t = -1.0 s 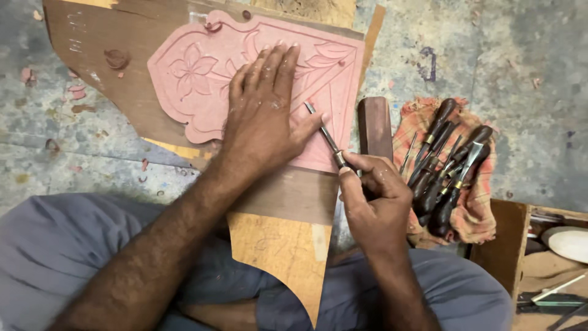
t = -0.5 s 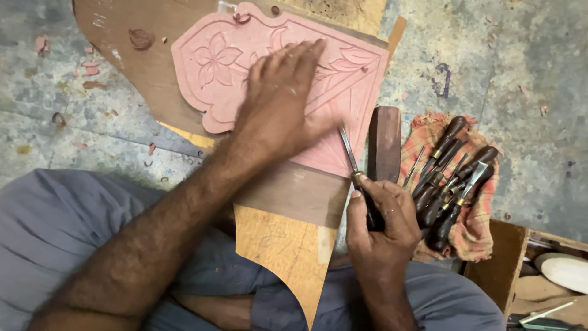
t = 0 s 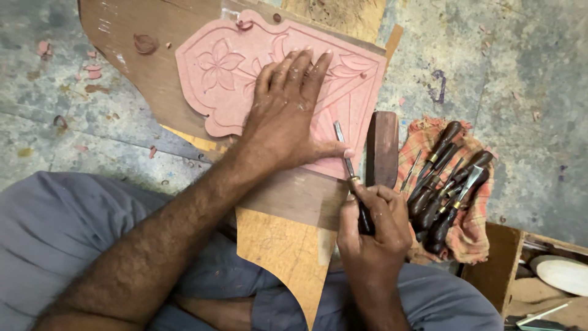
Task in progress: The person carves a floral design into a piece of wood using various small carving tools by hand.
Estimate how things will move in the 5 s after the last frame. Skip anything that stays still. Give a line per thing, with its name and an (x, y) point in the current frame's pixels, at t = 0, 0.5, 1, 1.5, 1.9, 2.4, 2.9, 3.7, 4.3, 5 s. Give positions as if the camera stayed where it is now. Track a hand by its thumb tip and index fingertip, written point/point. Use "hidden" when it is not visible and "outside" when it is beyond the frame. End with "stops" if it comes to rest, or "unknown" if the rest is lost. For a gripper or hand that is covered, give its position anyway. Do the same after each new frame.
dark-handled carving gouge: (353, 179) (353, 173) (356, 166) (361, 172) (353, 169) (364, 153) (398, 157) (363, 196) (361, 181) (361, 164)
left hand: (345, 155)/(322, 53) (341, 146)/(318, 51) (342, 138)/(320, 55) (308, 84)/(311, 26) (340, 143)/(320, 39) (341, 130)/(311, 36) (312, 80)/(314, 46) (348, 157)/(334, 53) (348, 146)/(329, 50) (348, 128)/(329, 45)
right hand: (351, 198)/(357, 183) (352, 192)/(360, 177) (358, 183)/(363, 169) (369, 187)/(370, 172) (360, 186)/(361, 172) (375, 164)/(376, 150) (404, 170)/(407, 156) (365, 210)/(371, 196) (363, 195)/(368, 180) (365, 178)/(370, 163)

